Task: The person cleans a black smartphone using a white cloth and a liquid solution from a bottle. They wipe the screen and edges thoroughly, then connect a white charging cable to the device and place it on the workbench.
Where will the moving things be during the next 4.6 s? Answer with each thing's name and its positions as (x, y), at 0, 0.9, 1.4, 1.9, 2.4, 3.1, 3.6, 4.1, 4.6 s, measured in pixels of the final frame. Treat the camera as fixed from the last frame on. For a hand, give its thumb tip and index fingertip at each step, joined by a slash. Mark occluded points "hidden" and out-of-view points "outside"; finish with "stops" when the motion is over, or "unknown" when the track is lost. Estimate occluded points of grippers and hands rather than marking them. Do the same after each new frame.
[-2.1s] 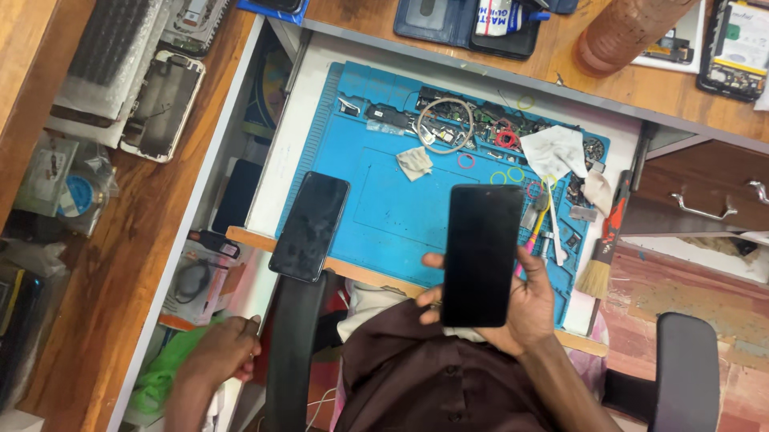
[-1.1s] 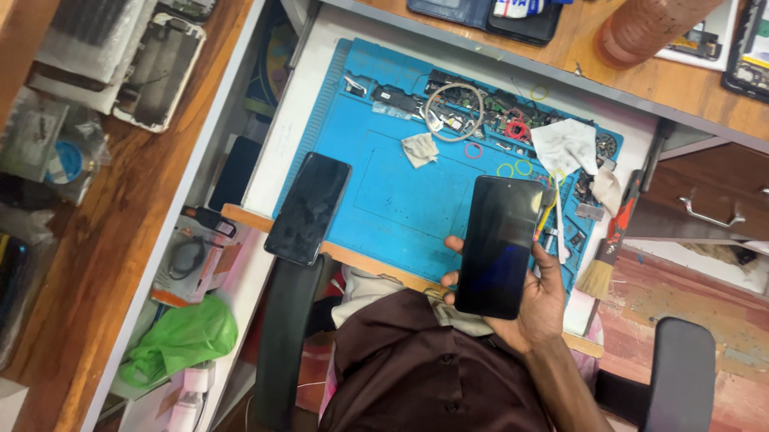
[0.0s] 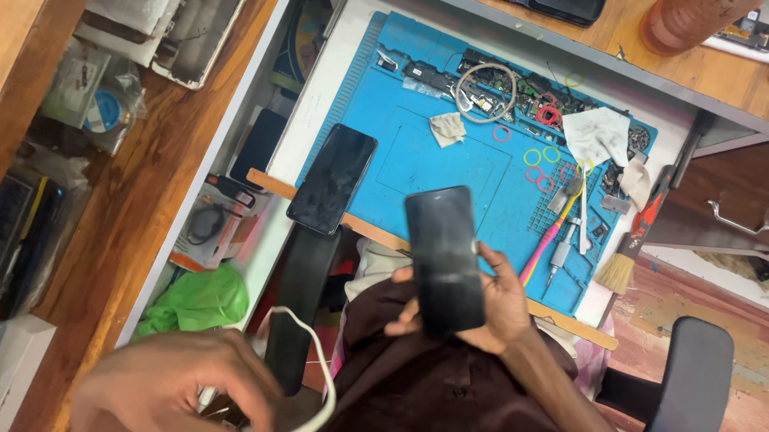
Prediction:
black Android smartphone: (445, 260) outside (562, 235) (686, 143) (632, 130) (684, 128) (675, 133) (649, 148) (639, 174)
white charging cable: (318, 348) (491, 324) (456, 303) (528, 215) (373, 286) (378, 279) (381, 278) (380, 281) (461, 295)
left hand: outside/(256, 423) (281, 398)/(297, 374) (488, 230)/(506, 244) (521, 233)/(526, 220) (551, 235)/(560, 207) (555, 240)/(561, 229) (551, 242)/(561, 242) (551, 257)/(552, 254) (470, 216)/(470, 209)
right hand: (484, 244)/(414, 246) outside (620, 235)/(520, 223) outside/(692, 111) (721, 147)/(638, 79) (761, 181)/(645, 119) (756, 178)/(629, 123) (733, 178)/(576, 142) (705, 190)/(616, 158)

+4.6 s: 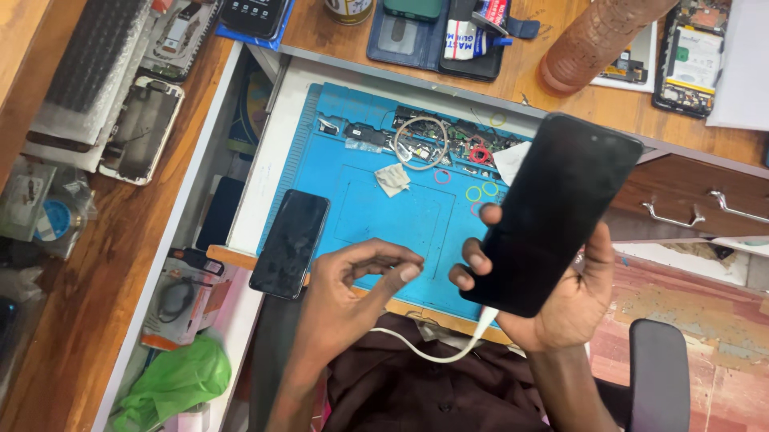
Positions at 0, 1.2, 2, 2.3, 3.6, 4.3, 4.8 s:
black Android smartphone: (550, 215) (531, 236) (524, 236) (520, 238) (522, 236) (537, 234) (531, 241)
black curved-edge smartphone: (290, 244) (291, 236) (273, 215) (274, 220) (290, 232) (292, 234) (297, 236)
left hand: (415, 269)/(417, 260) (311, 242)/(272, 191) (295, 229)/(237, 161) (303, 231)/(237, 157) (317, 243)/(269, 184) (313, 236)/(273, 187) (325, 239)/(284, 189)
right hand: (608, 221)/(526, 206) (563, 227)/(521, 218) (556, 227)/(510, 219) (553, 228)/(504, 220) (556, 225)/(510, 217) (573, 223)/(526, 217) (568, 231)/(515, 222)

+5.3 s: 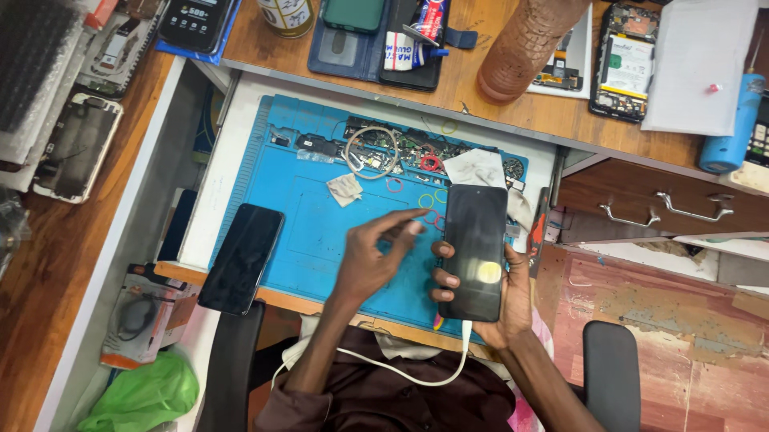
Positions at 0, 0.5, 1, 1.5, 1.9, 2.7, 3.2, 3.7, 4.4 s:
black Android smartphone: (473, 252) (468, 252) (466, 253) (466, 251) (463, 235) (339, 257) (336, 251) (333, 226) (333, 226)
black curved-edge smartphone: (242, 258) (242, 258) (242, 258) (242, 258) (242, 258) (242, 258) (242, 258) (258, 209) (258, 206)
white charging cable: (384, 366) (386, 364) (386, 362) (383, 364) (371, 352) hidden hidden (302, 317) (302, 317)
white drawer with blue repair mat: (364, 211) (364, 211) (364, 211) (364, 211) (364, 211) (367, 209) (368, 204) (370, 189) (373, 194)
left hand: (415, 230)/(422, 211) (437, 232)/(437, 196) (435, 232)/(437, 199) (426, 221)/(439, 199) (472, 298)/(431, 197) (358, 303)/(304, 243) (353, 296)/(305, 233) (289, 220)/(244, 165) (285, 218)/(244, 170)
right hand: (506, 240)/(458, 235) (498, 236)/(454, 234) (499, 237)/(443, 236) (503, 242)/(443, 233) (529, 249)/(467, 217) (390, 310)/(393, 300) (397, 294)/(401, 286) (398, 263)/(405, 256) (403, 264)/(410, 262)

